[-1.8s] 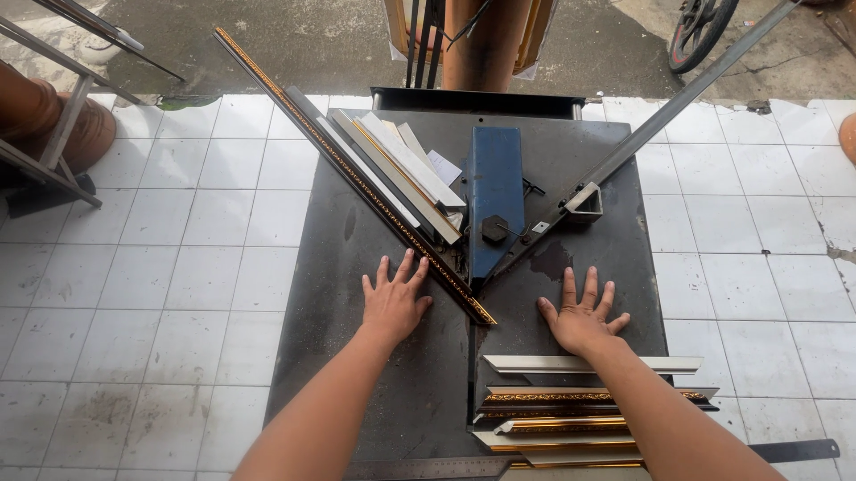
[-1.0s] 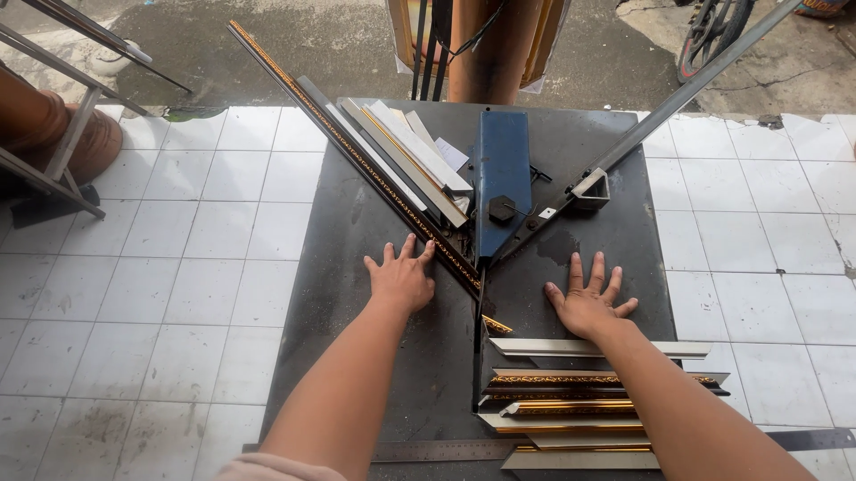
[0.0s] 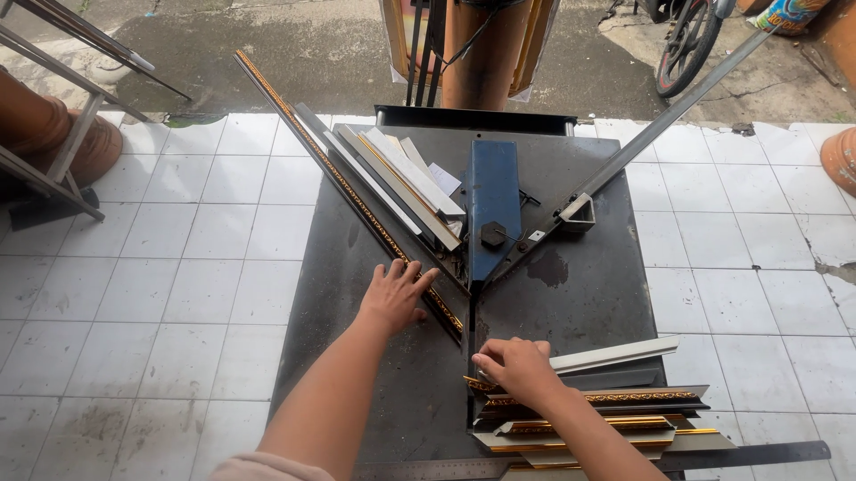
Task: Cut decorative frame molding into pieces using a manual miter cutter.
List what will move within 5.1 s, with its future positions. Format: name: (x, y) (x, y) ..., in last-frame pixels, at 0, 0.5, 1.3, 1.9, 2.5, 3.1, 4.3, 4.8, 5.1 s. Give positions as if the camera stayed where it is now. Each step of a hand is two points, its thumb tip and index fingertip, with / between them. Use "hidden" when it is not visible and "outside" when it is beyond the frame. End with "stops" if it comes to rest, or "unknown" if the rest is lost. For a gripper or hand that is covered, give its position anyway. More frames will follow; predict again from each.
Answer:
long black and gold molding strip: (352, 195) (337, 260) (385, 379) (416, 359) stops
left hand: (425, 315)/(437, 267) (450, 338)/(440, 318) (423, 364)/(430, 335) (428, 368)/(440, 337) (444, 357)/(452, 331) (437, 360)/(443, 345) (435, 365)/(434, 351) (440, 358)/(439, 346) (440, 355)/(439, 345)
right hand: (475, 356)/(482, 369) (486, 350)/(500, 369) (515, 321)/(530, 294) (516, 300)/(529, 271) (517, 291)/(534, 263) (511, 289)/(542, 257) (532, 313)/(518, 278) (533, 313)/(519, 277) (539, 314)/(518, 275)

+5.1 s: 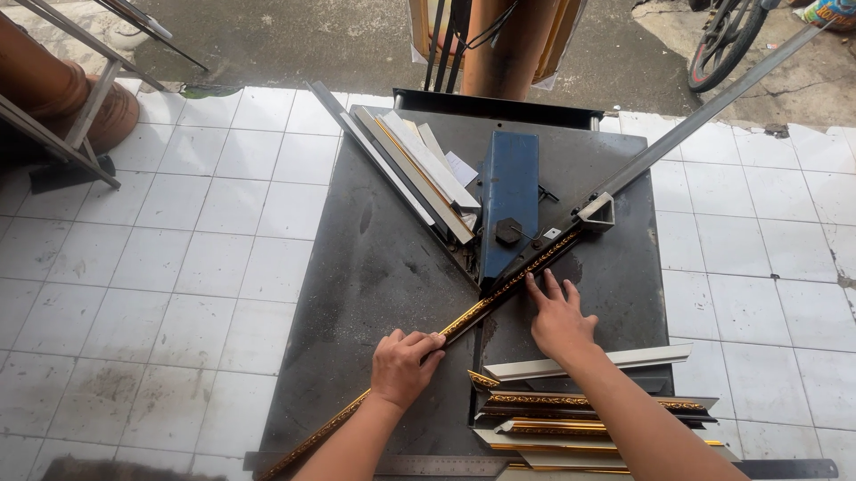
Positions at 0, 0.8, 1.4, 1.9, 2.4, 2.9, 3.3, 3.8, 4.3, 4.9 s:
long black and gold molding strip: (423, 350) (408, 358) (275, 423) (306, 306) (344, 273) (355, 239) (396, 205) stops
mitered black and gold molding piece: hidden hidden (543, 320) (586, 413) (582, 403) stops
left hand: (442, 350)/(442, 340) (438, 347)/(436, 342) (389, 369)/(418, 343) (404, 355)/(437, 355) (416, 335)/(407, 311) (423, 313)/(420, 274) (433, 302)/(432, 255) (432, 307)/(435, 264) stops
right hand: (545, 317)/(527, 274) (534, 307)/(527, 275) (539, 325)/(538, 319) (566, 419)/(563, 406) (549, 328)/(553, 305) (547, 303)/(572, 282) unknown

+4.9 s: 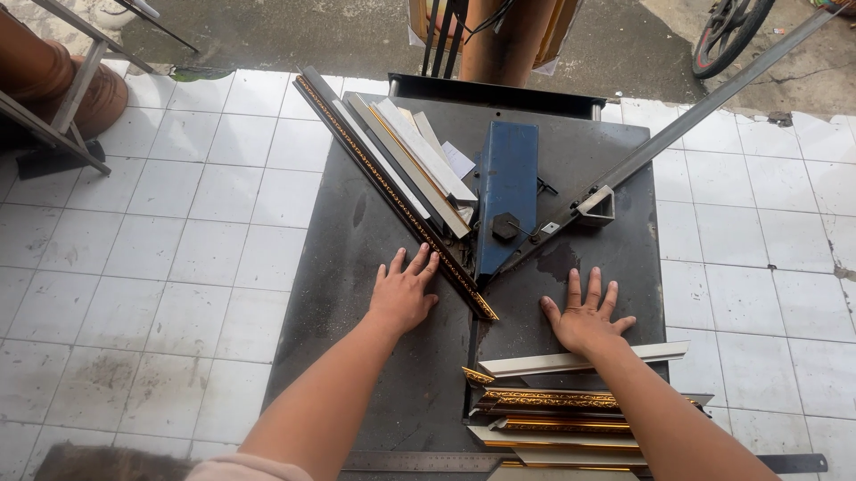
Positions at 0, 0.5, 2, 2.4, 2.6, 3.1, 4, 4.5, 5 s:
long black and gold molding strip: (397, 199) (402, 176) (326, 344) (427, 328) (437, 334) (438, 338) (442, 330) (447, 313) (447, 305)
left hand: (432, 300)/(435, 256) (429, 273)/(440, 233) (455, 342)/(444, 321) (426, 343)/(428, 319) (439, 345)/(441, 325) (440, 355)/(443, 331) (441, 348)/(444, 334) (447, 326)/(443, 326) (445, 319)/(443, 318)
right hand: (548, 297)/(574, 274) (549, 269)/(575, 248) (497, 334)/(497, 315) (549, 294)/(558, 283) (518, 313)/(534, 288) (519, 296)/(534, 267) (521, 289)/(538, 265) (540, 282)/(541, 250) (535, 271)/(538, 244)

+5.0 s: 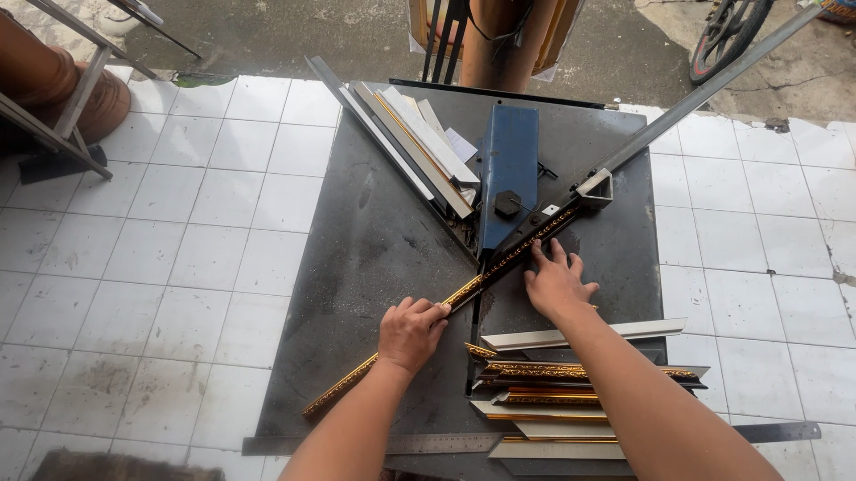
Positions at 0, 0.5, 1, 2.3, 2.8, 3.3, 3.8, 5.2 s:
long black and gold molding strip: (445, 306) (361, 354) (368, 298) (427, 232) (430, 232) (433, 237) (434, 238) (397, 271)
mitered black and gold molding piece: hidden (530, 269) (548, 359) (558, 358) stops
left hand: (443, 320)/(442, 319) (401, 352)/(419, 318) (403, 323)/(423, 317) (433, 309)/(450, 268) (439, 314)/(439, 261) (441, 318)/(444, 258) (442, 314)/(443, 260) (432, 312)/(425, 282)
right hand: (533, 272)/(537, 245) (536, 280)/(539, 254) (572, 365)/(573, 357) (525, 297)/(565, 249) (525, 297)/(565, 248) (523, 297)/(566, 248) (520, 295)/(562, 246) (493, 313)/(497, 310)

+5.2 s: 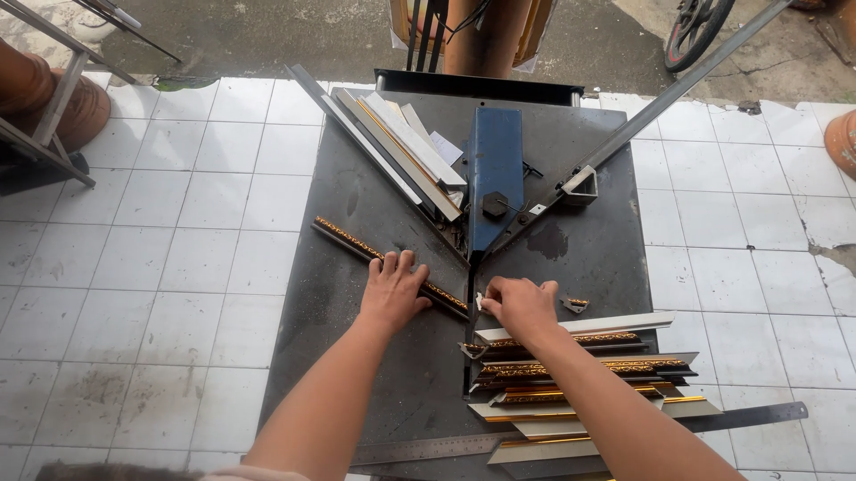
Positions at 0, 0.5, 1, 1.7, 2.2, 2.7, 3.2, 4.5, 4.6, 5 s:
long black and gold molding strip: (391, 269) (354, 321) (353, 309) (353, 309) (353, 309) (353, 309) (353, 309) (473, 285) (472, 288) (479, 280)
small gold molding offcut: (473, 350) (473, 350) (484, 353) (771, 308) (675, 248) hidden hidden hidden hidden hidden
small triangular molding offcut: (575, 305) (547, 291) (534, 288) (742, 319) (665, 252) hidden hidden hidden hidden hidden
small triangular molding offcut: (481, 302) (487, 303) (512, 298) (730, 312) (640, 251) hidden hidden hidden hidden hidden
left hand: (428, 306)/(419, 277) (405, 319)/(404, 298) (475, 354)/(469, 348) (735, 337)/(732, 329) (675, 284)/(649, 257) (676, 283)/(648, 256) (614, 247)/(632, 254) (413, 297)/(408, 268) (407, 301)/(394, 264) (411, 297)/(395, 257)
right hand: (487, 303)/(491, 300) (548, 300)/(543, 287) (524, 293)/(516, 286) (754, 297)/(750, 296) (662, 236)/(652, 238) (634, 229)/(631, 239) (651, 242)/(620, 214) (511, 299)/(518, 276) (504, 294)/(510, 267) (512, 259)/(528, 234)

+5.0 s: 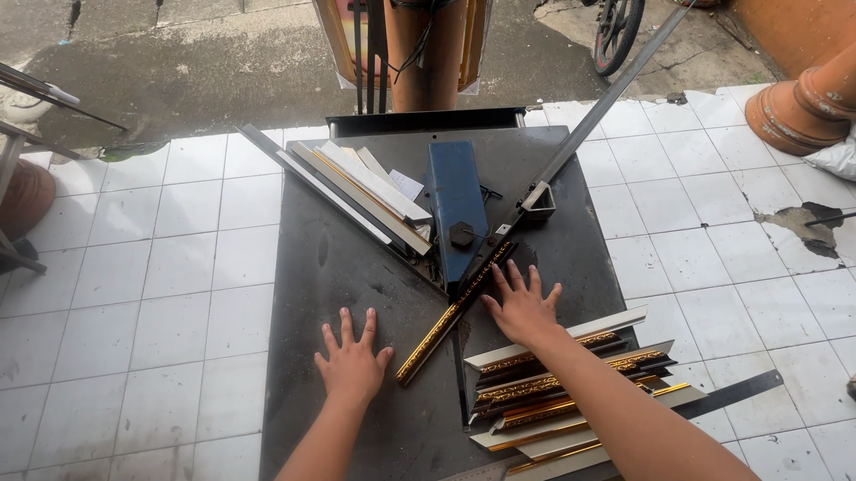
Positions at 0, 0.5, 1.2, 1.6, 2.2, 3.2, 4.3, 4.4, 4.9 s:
long black and gold molding strip: (456, 313) (457, 311) (477, 284) (478, 281) (488, 231) (499, 308) (581, 351) (581, 351) hidden
short black and gold molding stub: hidden hidden hidden hidden (426, 315) (426, 392) (713, 299) (689, 278) hidden
right hand: (482, 293)/(494, 265) (473, 297)/(494, 266) (483, 284)/(502, 253) (480, 285)/(502, 253) (476, 254)/(496, 224) (528, 298)/(528, 279) (724, 303)/(708, 282) (702, 280)/(695, 266) (574, 254)/(563, 255)

